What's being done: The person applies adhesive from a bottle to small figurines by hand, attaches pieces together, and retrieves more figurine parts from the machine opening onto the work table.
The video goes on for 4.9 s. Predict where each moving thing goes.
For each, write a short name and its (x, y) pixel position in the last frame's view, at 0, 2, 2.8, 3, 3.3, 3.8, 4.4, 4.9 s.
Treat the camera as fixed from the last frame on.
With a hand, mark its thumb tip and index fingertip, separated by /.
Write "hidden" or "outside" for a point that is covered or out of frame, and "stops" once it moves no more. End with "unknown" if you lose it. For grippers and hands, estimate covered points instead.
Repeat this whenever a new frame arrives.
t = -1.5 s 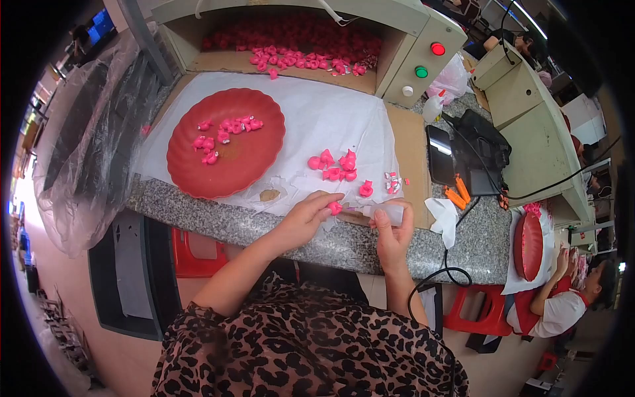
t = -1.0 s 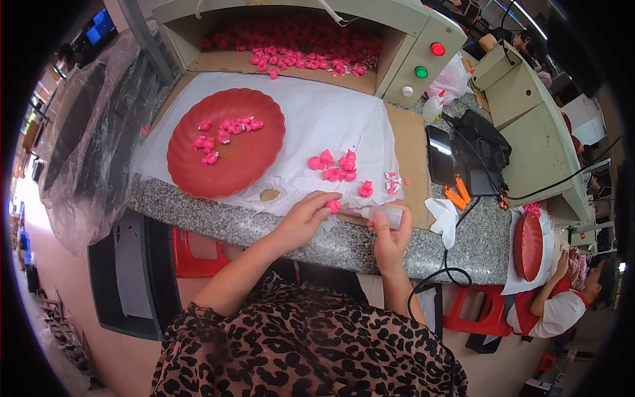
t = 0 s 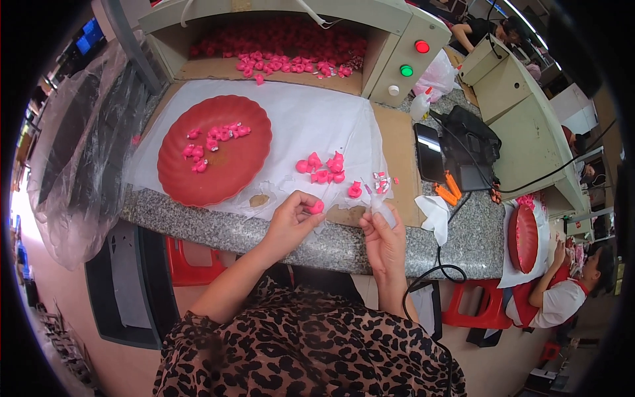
translucent glue bottle: (383, 212) (361, 223) (361, 229) (362, 229) (363, 229) (363, 228) (366, 231) (381, 217)
small pink figurine: (316, 207) (334, 220) (338, 222) (340, 222) (341, 221) (331, 214) (217, 142) (217, 142)
left hand: (324, 217)/(317, 207) (337, 227)/(341, 212) (347, 227)/(358, 225) (347, 226)/(356, 226) (349, 226)/(356, 226) (329, 220)/(336, 221) (336, 199)/(342, 181) (354, 203)/(357, 193)
right hand: (381, 214)/(386, 209) (347, 224)/(343, 221) (351, 224)/(343, 228) (352, 224)/(345, 228) (354, 222)/(348, 228) (360, 216)/(350, 225) (377, 217)/(363, 219) (389, 212)/(380, 204)

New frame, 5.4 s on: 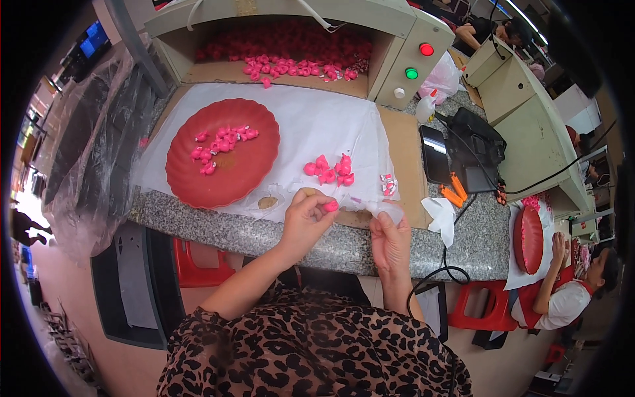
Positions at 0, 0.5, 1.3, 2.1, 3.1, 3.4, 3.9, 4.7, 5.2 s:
translucent glue bottle: (387, 211) (372, 228) (373, 228) (385, 218) (380, 216) (380, 215) (380, 218) (381, 223) (419, 207)
left hand: (337, 215)/(334, 204) (332, 215)/(331, 203) (332, 216)/(331, 204) (331, 219)/(339, 205) (333, 223)/(342, 211) (333, 223)/(343, 211) (332, 221)/(340, 209) (328, 221)/(329, 209) (342, 228)/(336, 219)
right hand: (385, 212)/(386, 202) (365, 229)/(374, 222) (367, 228)/(375, 222) (380, 218)/(386, 212) (373, 217)/(381, 210) (373, 217)/(380, 210) (372, 220)/(380, 213) (375, 222)/(382, 215) (416, 202)/(417, 193)

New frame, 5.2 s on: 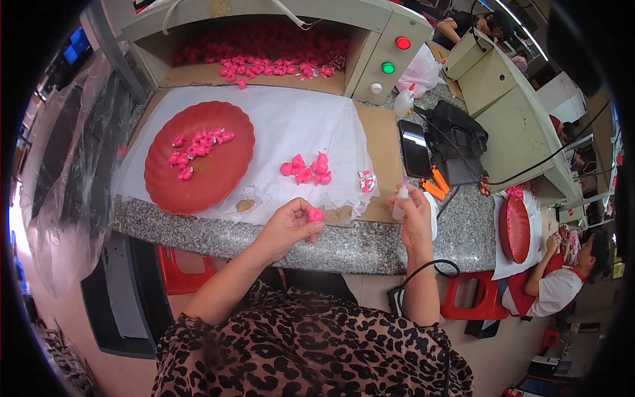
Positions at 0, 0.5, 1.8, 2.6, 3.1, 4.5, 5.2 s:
translucent glue bottle: (401, 202) (384, 188) (355, 220) (348, 218) (350, 221) (348, 227) (347, 237)
small pink figurine: (316, 215) (321, 217) (322, 220) (321, 220) (327, 218) (330, 217) (196, 160)
left hand: (323, 227)/(317, 218) (328, 228)/(324, 214) (323, 225)/(328, 213) (323, 224)/(328, 215) (328, 220)/(338, 215) (332, 216)/(339, 219) (250, 178)/(262, 164)
right hand: (397, 197)/(399, 188) (372, 192)/(381, 193) (336, 228)/(337, 227) (332, 217)/(328, 218) (339, 215)/(334, 219) (345, 209)/(338, 220) (348, 211)/(340, 222)

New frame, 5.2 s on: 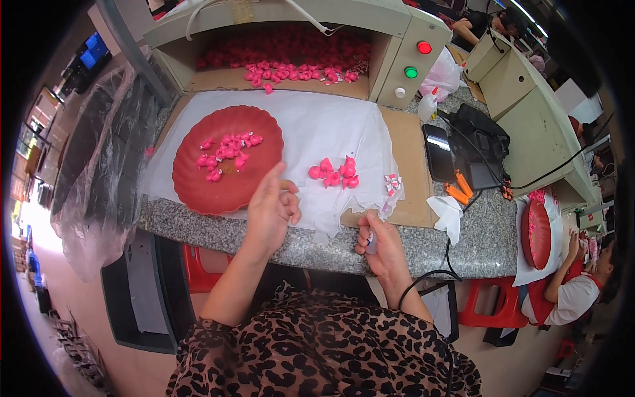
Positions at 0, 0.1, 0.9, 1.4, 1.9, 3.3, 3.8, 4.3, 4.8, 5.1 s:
translucent glue bottle: (372, 240) (372, 237) (363, 227) (397, 217) (383, 230) (390, 221) (388, 219) (387, 220) (387, 223) (397, 219)
small pink figurine: (316, 173) (316, 173) (345, 213) (337, 203) (337, 207) (338, 213) (341, 216) (340, 214) stops
left hand: (278, 181)/(289, 168) (303, 184)/(306, 171) (346, 223)/(350, 208) (342, 214)/(341, 199) (341, 217)/(339, 205) (335, 218)/(345, 205) (337, 221)/(348, 210) (337, 221)/(346, 209) (336, 220)/(344, 209) (337, 222)/(340, 211)
right hand: (373, 215)/(365, 225) (375, 214)/(364, 224) (377, 218)/(361, 212) (395, 217)/(394, 209) (375, 230)/(384, 222) (384, 221)/(388, 216) (381, 219)/(385, 214) (379, 221)/(386, 216) (378, 223)/(385, 218) (390, 220)/(395, 213)

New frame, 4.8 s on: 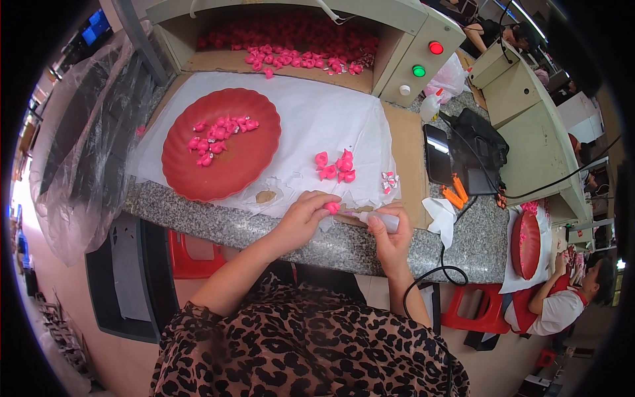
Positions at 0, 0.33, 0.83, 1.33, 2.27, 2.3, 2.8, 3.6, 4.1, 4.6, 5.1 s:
translucent glue bottle: (382, 221) (393, 218) (422, 191) (411, 176) (374, 219) (374, 219) (376, 212) (366, 223) stops
small pink figurine: (332, 207) (331, 206) (342, 203) (348, 205) (346, 210) (346, 210) (346, 214) (352, 213) (355, 212) (355, 213) (347, 214)
left hand: (330, 214)/(338, 203) (330, 215)/(334, 204) (344, 214)/(341, 205) (343, 210)/(347, 204) (346, 215)/(347, 205) (346, 214)/(347, 205) (347, 216)/(350, 206) (349, 217)/(358, 220) (355, 216)/(363, 220) (357, 218)/(361, 219) (338, 213)/(352, 217)
right hand: (373, 220)/(380, 216) (385, 218)/(391, 211) (416, 187)/(415, 184) (399, 178)/(404, 182) (359, 216)/(360, 215) (359, 217)/(360, 215) (361, 212)/(358, 212) (355, 218)/(347, 221) (362, 214)/(351, 222) (367, 212)/(357, 218) (361, 213)/(356, 221)

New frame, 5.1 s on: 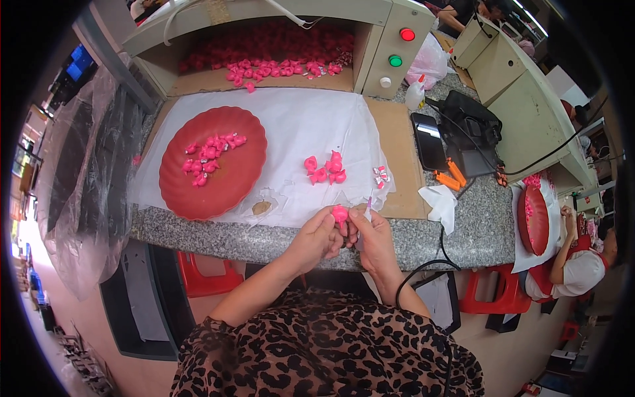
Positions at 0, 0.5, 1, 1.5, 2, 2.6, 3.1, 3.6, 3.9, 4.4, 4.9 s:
translucent glue bottle: (366, 220) (363, 234) (363, 225) (386, 211) (375, 226) (374, 227) (378, 222) (380, 216) stops
small pink figurine: (339, 215) (221, 162) stops
small pink figurine: (311, 163) (311, 163) (315, 164) (328, 210) (326, 209) (324, 210) (324, 209) (327, 212) stops
left hand: (333, 215)/(348, 217) (281, 177)/(288, 166) (324, 187)/(319, 171) (331, 217)/(334, 206) (333, 219)/(327, 206) (332, 219)/(326, 205) (332, 219)/(326, 206) (327, 218)/(332, 205) stops
right hand: (356, 212)/(352, 220) (363, 211)/(353, 219) (368, 215)/(360, 210) (382, 211)/(387, 201) (370, 227)/(376, 220) (369, 226)/(375, 221) (371, 221)/(375, 217) (373, 216)/(377, 211) stops

